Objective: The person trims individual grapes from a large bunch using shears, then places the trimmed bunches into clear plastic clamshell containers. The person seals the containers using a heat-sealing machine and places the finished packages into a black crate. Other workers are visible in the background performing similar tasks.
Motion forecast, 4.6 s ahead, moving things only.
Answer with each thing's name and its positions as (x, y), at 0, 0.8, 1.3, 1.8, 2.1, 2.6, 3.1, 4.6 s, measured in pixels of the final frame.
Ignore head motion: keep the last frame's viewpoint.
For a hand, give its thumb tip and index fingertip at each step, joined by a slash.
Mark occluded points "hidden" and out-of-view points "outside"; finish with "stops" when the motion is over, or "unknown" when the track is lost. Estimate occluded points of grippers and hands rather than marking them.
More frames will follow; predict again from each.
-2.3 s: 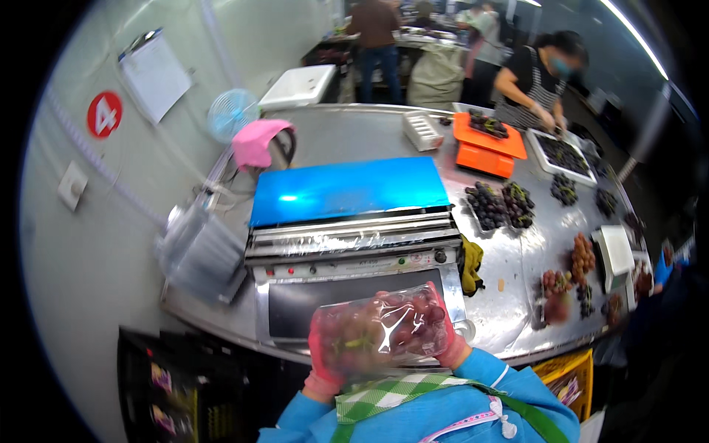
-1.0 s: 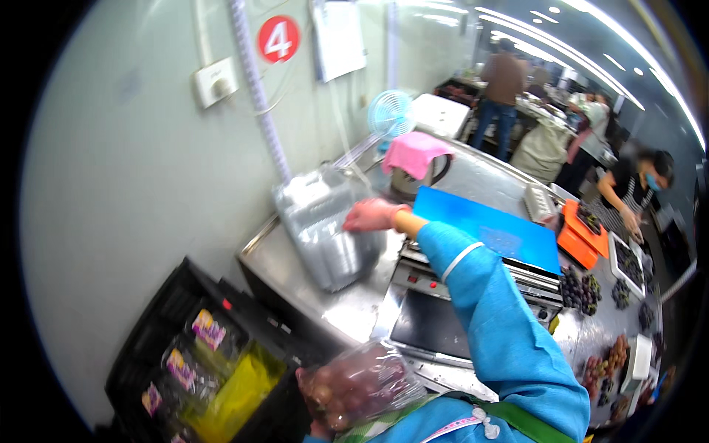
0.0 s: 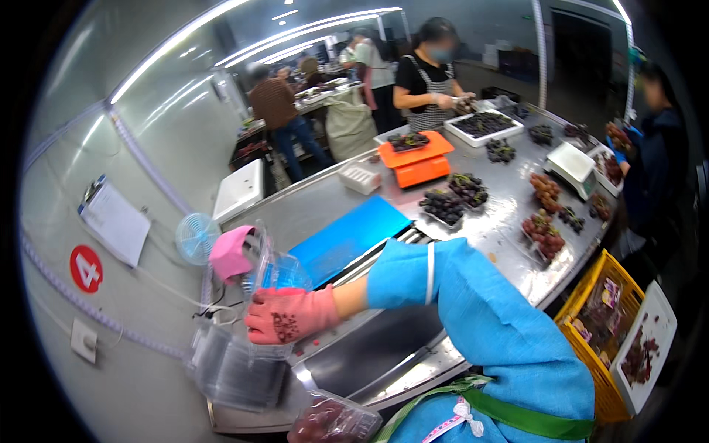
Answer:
clear tray of red grapes: (332, 423) (372, 359) (392, 314) (390, 313) (391, 315) (386, 325) (386, 324) (388, 333)
clear clamshell box with purple label: (274, 290) (377, 296) (377, 296) (377, 296) (377, 296) (377, 296) (377, 299) (389, 325)
left hand: (294, 405)/(307, 388) (376, 361)/(354, 342) (329, 327)/(350, 325) (345, 328)/(348, 330) (347, 330)/(344, 330) (350, 333)/(347, 331) (342, 334)/(337, 328) (367, 379)/(368, 383)
right hand: (267, 332)/(268, 326) (416, 358)/(399, 342) (443, 257)/(415, 271) (422, 286)/(414, 281) (414, 278)/(408, 288) (398, 305)/(414, 293) (403, 292)/(407, 283) (442, 330)/(443, 336)

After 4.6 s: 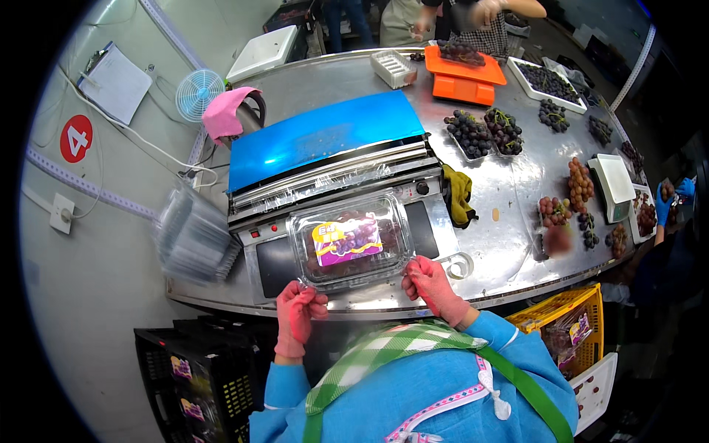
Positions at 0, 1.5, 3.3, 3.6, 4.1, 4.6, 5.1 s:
clear tray of red grapes: (350, 245) (206, 388) hidden hidden hidden hidden hidden
clear clamshell box with purple label: (349, 240) (194, 392) hidden hidden hidden hidden hidden
clear tray of red grapes: (555, 225) (555, 225) (555, 225) (555, 225) (555, 225) (547, 229) (540, 212)
left hand: (309, 288)/(308, 293) (192, 408)/(207, 394) (192, 389)/(181, 384) (266, 292)/(263, 286) (519, 206)/(512, 200) (557, 199)/(545, 202) (536, 174)/(520, 185)
right hand: (406, 268)/(404, 275) (265, 328)/(257, 318) (308, 309)/(304, 294) (365, 266)/(366, 243) (563, 252)/(559, 266) (554, 245)/(556, 250) (556, 225)/(555, 224)

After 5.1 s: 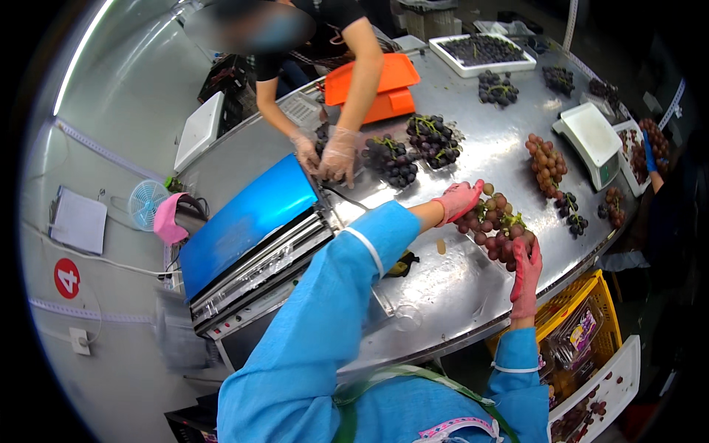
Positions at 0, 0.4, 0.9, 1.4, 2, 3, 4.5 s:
clear tray of red grapes: (495, 226) (333, 192) (219, 237) (229, 238) (229, 238) (229, 238) (233, 246)
sheet of clear cling film: hidden hidden hidden (258, 275) (261, 272) (175, 223) (238, 247)
left hand: (480, 181)/(470, 195) (282, 155)/(316, 170) (195, 231)/(215, 235) (186, 253)/(196, 252) (220, 293)/(222, 307) (144, 253)/(135, 237) (204, 253)/(217, 252)
right hand: (515, 241)/(518, 235) (362, 182)/(368, 168) (220, 210)/(227, 212) (260, 206)/(276, 192) (302, 237)/(320, 242) (237, 181)/(208, 162) (251, 218)/(260, 229)

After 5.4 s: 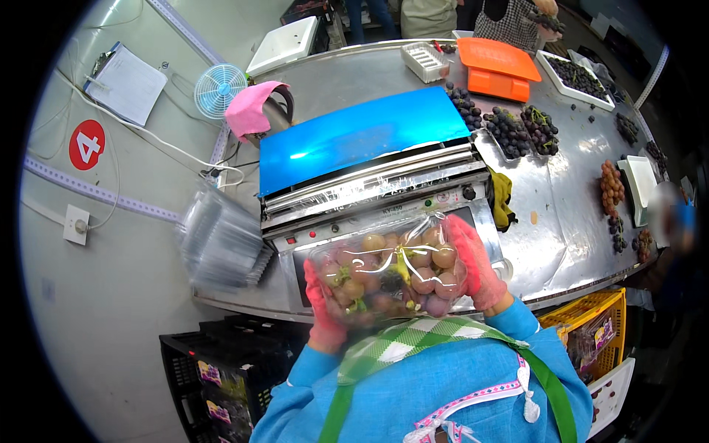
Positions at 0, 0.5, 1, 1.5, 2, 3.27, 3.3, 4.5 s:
clear tray of red grapes: (388, 274) (416, 293) (358, 326) (289, 368) (264, 354) (342, 320) (347, 317) (376, 246)
clear clamshell box with purple label: hidden hidden hidden (199, 243) (206, 234) (364, 208) stops
sheet of clear cling film: (388, 271) (416, 290) (359, 324) (291, 367) (265, 354) (342, 319) (347, 316) (375, 244)
left hand: (325, 264)/(345, 246) (346, 288)/(361, 252) (341, 339)/(339, 310) (291, 363)/(272, 358) (259, 349)/(251, 341) (329, 315)/(324, 300) (329, 315)/(327, 298) (325, 249)/(325, 252)
right hand: (453, 219)/(437, 229) (474, 220)/(414, 237) (383, 326)/(346, 276) (213, 247)/(211, 239) (219, 238)/(227, 238) (400, 297)/(385, 275) (394, 296)/(379, 268) (417, 203)/(413, 228)

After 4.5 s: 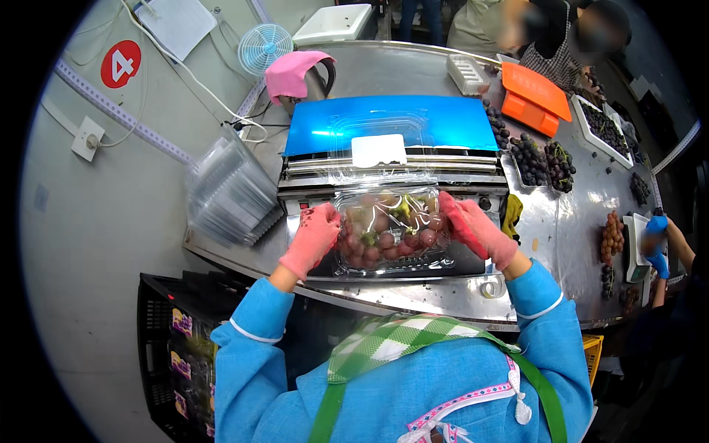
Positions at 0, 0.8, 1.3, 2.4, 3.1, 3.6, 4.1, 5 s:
clear tray of red grapes: (391, 228) (393, 230) (394, 240) (392, 241) (389, 235) (213, 319) (188, 353) (206, 353)
clear clamshell box with purple label: (385, 190) (385, 190) (386, 198) (391, 236) (393, 224) (220, 303) (185, 350) (206, 349)
left hand: (337, 222)/(336, 225) (345, 219)/(342, 222) (338, 237)/(334, 222) (338, 271)/(343, 280) (349, 264)/(354, 260) (196, 362)/(201, 326) (180, 384)/(191, 371) (202, 342)/(194, 342)
right hand: (441, 196)/(429, 221) (412, 203)/(432, 228) (424, 209)/(435, 176) (447, 266)/(439, 273) (457, 249)/(441, 246) (308, 314)/(293, 309) (320, 305)/(312, 300) (341, 314)/(339, 302)

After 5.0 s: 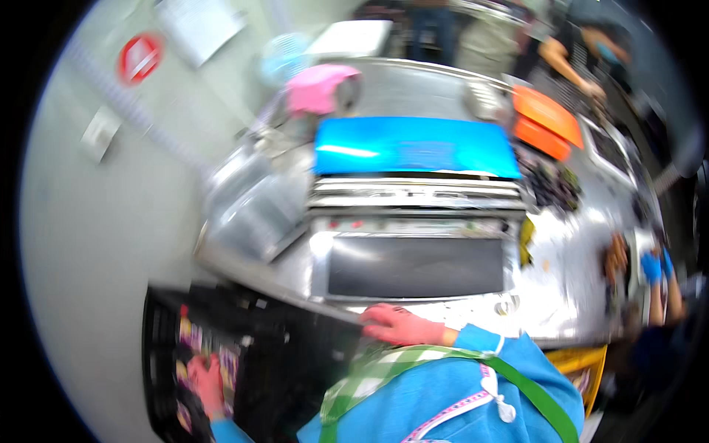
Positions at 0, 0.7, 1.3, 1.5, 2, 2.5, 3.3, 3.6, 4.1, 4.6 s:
clear tray of red grapes: hidden (576, 286) (576, 286) (576, 286) (571, 286) (574, 231) (423, 145) stops
left hand: (214, 358)/(204, 357) (488, 301)/(496, 284) (541, 304)/(546, 290) (563, 277)/(561, 262) (584, 262)/(571, 264) (579, 194)/(568, 207) (396, 115)/(397, 131) (382, 122)/(379, 138) (347, 189)/(325, 201) (351, 188)/(335, 190)
right hand: (368, 333)/(364, 321) (516, 281)/(513, 274) (540, 304)/(535, 303) (557, 314)/(553, 325) (572, 299)/(567, 316) (587, 246)/(583, 250) (446, 130)/(449, 135) (455, 136)/(455, 144) (488, 192)/(498, 203) (479, 189)/(483, 196)

